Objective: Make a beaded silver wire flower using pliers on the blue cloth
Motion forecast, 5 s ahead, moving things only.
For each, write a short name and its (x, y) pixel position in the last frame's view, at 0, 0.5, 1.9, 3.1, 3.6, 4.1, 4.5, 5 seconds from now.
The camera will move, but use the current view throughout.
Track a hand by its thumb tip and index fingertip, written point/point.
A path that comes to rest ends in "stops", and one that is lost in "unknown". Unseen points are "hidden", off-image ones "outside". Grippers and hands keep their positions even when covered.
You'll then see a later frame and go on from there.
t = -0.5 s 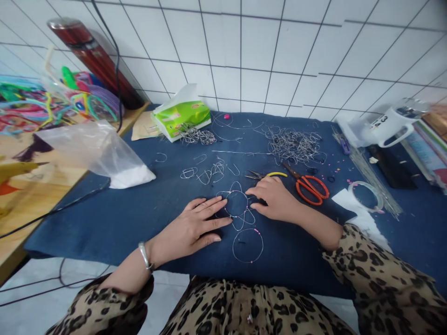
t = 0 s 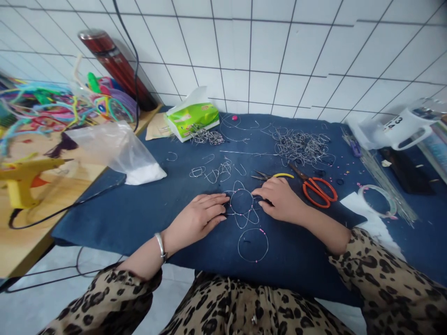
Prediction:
beaded silver wire flower: (242, 203) (239, 203) (241, 207) (245, 208) (248, 210) stops
left hand: (224, 217)/(228, 214) (223, 215)/(225, 207) (228, 215)/(235, 200) (231, 192)/(229, 193) (239, 189)/(238, 191) (239, 188)/(241, 186) (244, 200)/(240, 200) (243, 200)/(242, 200)
right hand: (262, 203)/(254, 196) (265, 195)/(247, 184) (249, 201)/(242, 191) (253, 198)/(249, 193) (255, 197)/(250, 195) (260, 192)/(254, 192) (255, 191)/(249, 190) (255, 192)/(251, 195)

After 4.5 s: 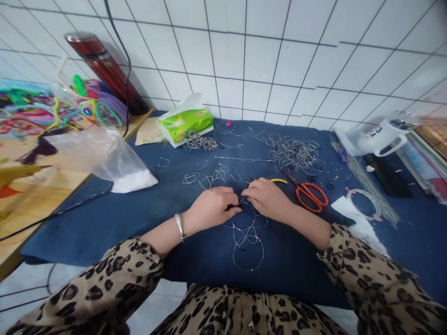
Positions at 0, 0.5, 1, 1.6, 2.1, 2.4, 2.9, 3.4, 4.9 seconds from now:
beaded silver wire flower: (244, 216) (244, 216) (243, 218) (246, 218) (246, 217) (245, 217) (243, 212) (242, 213) (237, 208)
left hand: (239, 207)/(235, 207) (237, 206)/(236, 207) (237, 205)/(236, 207) (238, 205)/(236, 207) (237, 205)/(236, 208) (237, 205)/(235, 207) (235, 201)/(233, 204) (236, 201)/(234, 203) (224, 193)/(226, 193)
right hand: (250, 197)/(243, 196) (250, 198)/(246, 201) (251, 199)/(248, 202) (250, 199)/(250, 202) (258, 200)/(255, 203) (256, 203)/(253, 206) (257, 198)/(249, 200) (252, 196)/(247, 200) (253, 203)/(250, 204)

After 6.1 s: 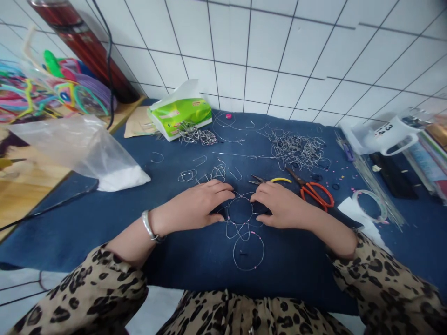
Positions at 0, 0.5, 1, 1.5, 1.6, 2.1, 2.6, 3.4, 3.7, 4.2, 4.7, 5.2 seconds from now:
left hand: (224, 215)/(237, 199) (225, 215)/(237, 200) (224, 212)/(237, 198) (227, 214)/(240, 204) (227, 213)/(239, 207) (228, 212)/(236, 208) (228, 210)/(234, 207) (228, 208)/(235, 203) (225, 199)/(228, 196) (226, 202)/(228, 197) (228, 217)/(235, 203) (224, 213)/(235, 203)
right hand: (259, 220)/(252, 204) (259, 212)/(253, 204) (259, 209)/(253, 203) (258, 209)/(249, 202) (258, 208)/(248, 203) (258, 208)/(250, 205) (258, 205)/(250, 203) (259, 203)/(249, 198) (260, 199)/(253, 194) (257, 198)/(255, 195) (251, 221)/(246, 195) (255, 218)/(246, 196)

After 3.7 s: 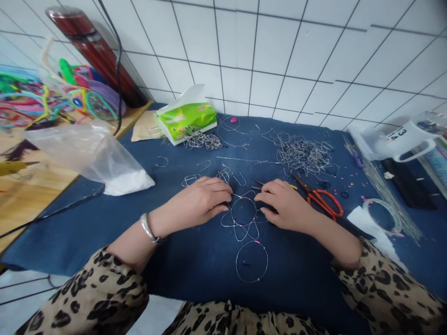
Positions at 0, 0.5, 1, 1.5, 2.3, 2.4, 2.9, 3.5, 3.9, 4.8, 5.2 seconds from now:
left hand: (228, 207)/(231, 204) (229, 211)/(232, 205) (231, 226)/(238, 211) (227, 222)/(238, 211) (225, 211)/(242, 207) (224, 210)/(242, 206) (223, 209)/(242, 204) (226, 208)/(243, 204) (226, 205)/(241, 202) (229, 210)/(236, 203) (228, 211)/(236, 203)
right hand: (265, 207)/(257, 202) (261, 206)/(259, 203) (255, 230)/(250, 203) (259, 227)/(250, 204) (257, 228)/(250, 204) (257, 228)/(249, 204) (257, 227)/(250, 203) (267, 203)/(257, 200) (265, 211)/(256, 198) (263, 211)/(256, 199) (261, 211)/(258, 201)

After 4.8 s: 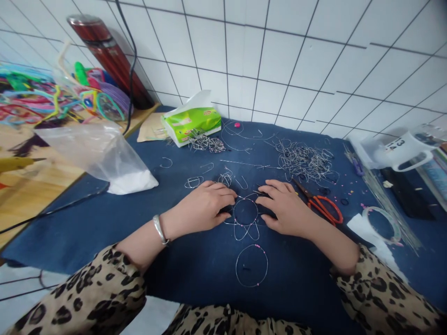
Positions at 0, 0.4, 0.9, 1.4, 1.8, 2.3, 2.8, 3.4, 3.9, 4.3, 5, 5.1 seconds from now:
left hand: (232, 213)/(238, 206) (230, 214)/(238, 206) (230, 215)/(238, 208) (234, 208)/(245, 207) (232, 205)/(243, 207) (232, 207)/(240, 209) (233, 213)/(239, 209) (229, 210)/(242, 207) (229, 210)/(239, 204) (227, 208)/(239, 204) stops

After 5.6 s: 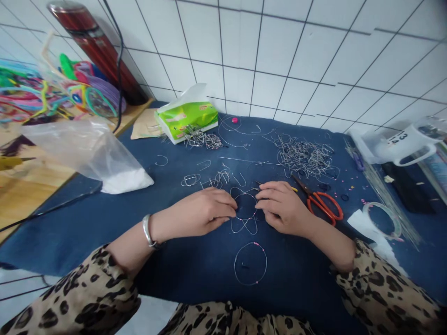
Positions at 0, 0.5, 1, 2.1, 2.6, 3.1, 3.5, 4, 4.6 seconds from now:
left hand: (227, 217)/(239, 221) (231, 230)/(235, 234) (232, 224)/(236, 224) (233, 205)/(243, 200) (234, 208)/(244, 206) (235, 206)/(246, 205) (236, 209)/(247, 209) (241, 217)/(248, 210) (234, 207)/(245, 206)
right hand: (268, 210)/(256, 210) (268, 230)/(258, 231) (271, 225)/(260, 223) (268, 200)/(255, 196) (277, 204)/(268, 204) (261, 196)/(253, 193) (262, 195)/(252, 193) (266, 204)/(263, 202) (267, 199)/(255, 199)

